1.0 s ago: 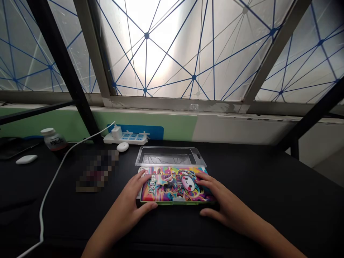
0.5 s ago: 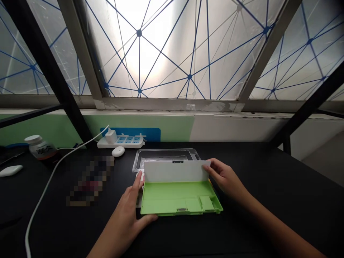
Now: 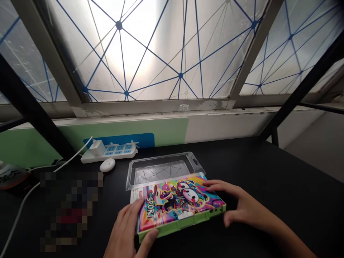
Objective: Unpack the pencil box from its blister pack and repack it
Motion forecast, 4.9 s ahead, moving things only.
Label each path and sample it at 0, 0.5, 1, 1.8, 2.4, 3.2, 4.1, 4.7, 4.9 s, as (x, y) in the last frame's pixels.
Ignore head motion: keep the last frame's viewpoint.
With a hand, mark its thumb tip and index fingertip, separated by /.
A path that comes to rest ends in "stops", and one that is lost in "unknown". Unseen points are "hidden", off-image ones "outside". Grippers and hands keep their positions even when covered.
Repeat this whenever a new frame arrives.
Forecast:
green cartoon-printed pencil box: (179, 206) (177, 209) (183, 211) (181, 211) (178, 206) (175, 207) (164, 167) (156, 168) (150, 166)
colorful cardboard backing card: (171, 185) (171, 185) (171, 185) (171, 185) (171, 185) (171, 185) (171, 185) (175, 198) (180, 203)
clear plastic blister shell: (164, 170) (164, 170) (164, 170) (164, 170) (164, 170) (164, 170) (164, 170) (158, 168) (152, 166)
left hand: (149, 224)/(144, 199) (144, 228)/(142, 200) (149, 228)/(142, 198) (150, 232)/(144, 196) (131, 223)/(136, 199) unknown
right hand: (222, 222)/(208, 190) (214, 212)/(204, 191) (209, 188)/(206, 184) (177, 194)/(177, 193) outside/(208, 212) (216, 213)/(209, 191) (188, 178)/(181, 168) (185, 239)/(170, 198) (187, 239)/(178, 207)

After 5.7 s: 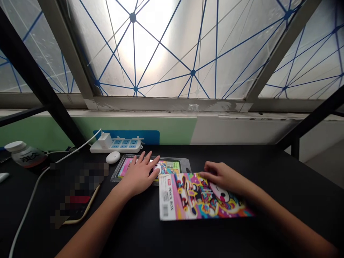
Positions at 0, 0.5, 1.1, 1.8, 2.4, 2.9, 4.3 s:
green cartoon-printed pencil box: (150, 169) (151, 177) (154, 179) (164, 181) (175, 182) hidden hidden
colorful cardboard backing card: (203, 196) (214, 187) (228, 183) (222, 187) (225, 186) (189, 184) (184, 183)
clear plastic blister shell: (152, 170) (155, 176) (158, 177) (168, 176) (175, 180) (141, 185) hidden
left hand: (159, 169)/(160, 157) (163, 176)/(164, 163) (164, 178)/(164, 164) (176, 179)/(173, 160) (147, 152)/(151, 152) (151, 153)/(156, 155) (165, 170)/(163, 161)
right hand: (200, 175)/(210, 178) (189, 170)/(192, 173) (201, 165)/(205, 171) (195, 166)/(198, 172) (205, 178)/(203, 169) (164, 176)/(166, 165) (204, 174)/(205, 169)

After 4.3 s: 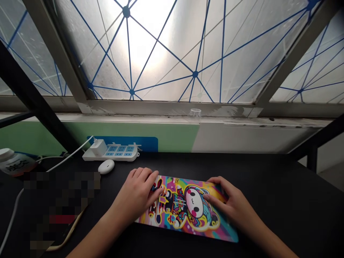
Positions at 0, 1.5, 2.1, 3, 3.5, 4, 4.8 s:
green cartoon-printed pencil box: hidden (174, 195) (172, 195) hidden hidden hidden (159, 192)
colorful cardboard backing card: (182, 206) (175, 209) (171, 207) (164, 193) (168, 196) (172, 195) (209, 196)
clear plastic blister shell: hidden (176, 199) (173, 196) (140, 188) (124, 185) (126, 183) (158, 190)
left hand: (161, 186)/(159, 174) (168, 210)/(171, 180) (163, 200)/(161, 180) (165, 214)/(160, 173) (166, 215)/(162, 174) (165, 214)/(163, 174) (168, 217)/(164, 176)
right hand: (207, 193)/(208, 185) (191, 214)/(187, 178) (184, 206)/(185, 192) (177, 229)/(169, 189) (192, 233)/(182, 193) (160, 233)/(152, 189) (207, 218)/(195, 190)

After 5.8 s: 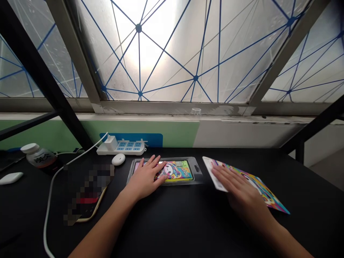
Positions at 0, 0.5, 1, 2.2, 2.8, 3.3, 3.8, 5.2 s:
green cartoon-printed pencil box: (163, 171) (165, 170) (166, 169) (179, 195) (180, 205) (185, 211) (180, 205) (177, 206)
colorful cardboard backing card: (243, 184) (181, 202) (177, 187) stops
left hand: (167, 176)/(167, 163) (167, 174)/(168, 164) (162, 170)/(160, 160) (158, 200)/(164, 188) (150, 219)/(147, 188) (153, 223)/(143, 186) (150, 213)/(147, 194) unknown
right hand: (229, 187)/(211, 173) (149, 235)/(144, 206) (177, 174)/(176, 173) (217, 198)/(207, 190) (210, 217)/(201, 193) (211, 178)/(209, 174) (212, 205)/(208, 190) outside/(195, 234)

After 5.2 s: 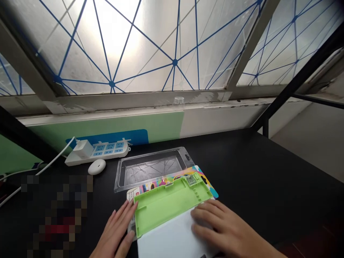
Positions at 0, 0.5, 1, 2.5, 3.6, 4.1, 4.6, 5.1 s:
green cartoon-printed pencil box: (171, 205) (172, 206) (171, 207) (146, 164) (143, 173) (140, 174) (143, 176) (149, 179)
colorful cardboard backing card: (168, 183) (168, 183) (168, 183) (177, 199) (201, 180) (203, 172) (211, 168) (211, 172)
clear plastic blister shell: (154, 168) (154, 168) (154, 168) (149, 164) (145, 174) (143, 176) (146, 177) (151, 179)
right hand: outside/(193, 230) (212, 204)/(201, 190) (206, 209)/(202, 182) (173, 221)/(164, 193) (188, 167)/(197, 170) (178, 162)/(184, 165) (186, 159)/(191, 162) (184, 161)/(189, 162)

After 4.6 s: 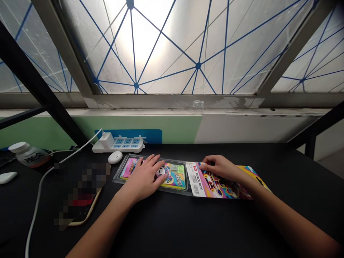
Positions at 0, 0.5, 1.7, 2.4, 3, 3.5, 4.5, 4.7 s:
green cartoon-printed pencil box: (154, 174) (159, 178) hidden hidden hidden (184, 168) (176, 180) (179, 182)
colorful cardboard backing card: (227, 181) (227, 186) (184, 184) (184, 185) (180, 184) (184, 174) (181, 186) (182, 184)
clear plastic blister shell: (156, 175) (161, 178) hidden hidden hidden (184, 169) (179, 181) (181, 182)
left hand: (166, 175)/(166, 164) (173, 179)/(171, 159) (138, 147)/(151, 150) (146, 168)/(152, 153) (153, 157)/(154, 158) (167, 174)/(163, 174) (159, 191)/(162, 165) (163, 192)/(163, 163)
right hand: (200, 166)/(204, 170) (197, 168)/(202, 170) (155, 176)/(162, 167) (200, 166)/(201, 170) (199, 169)/(204, 171) (207, 175)/(217, 176) (197, 184)/(196, 159) (201, 189)/(199, 164)

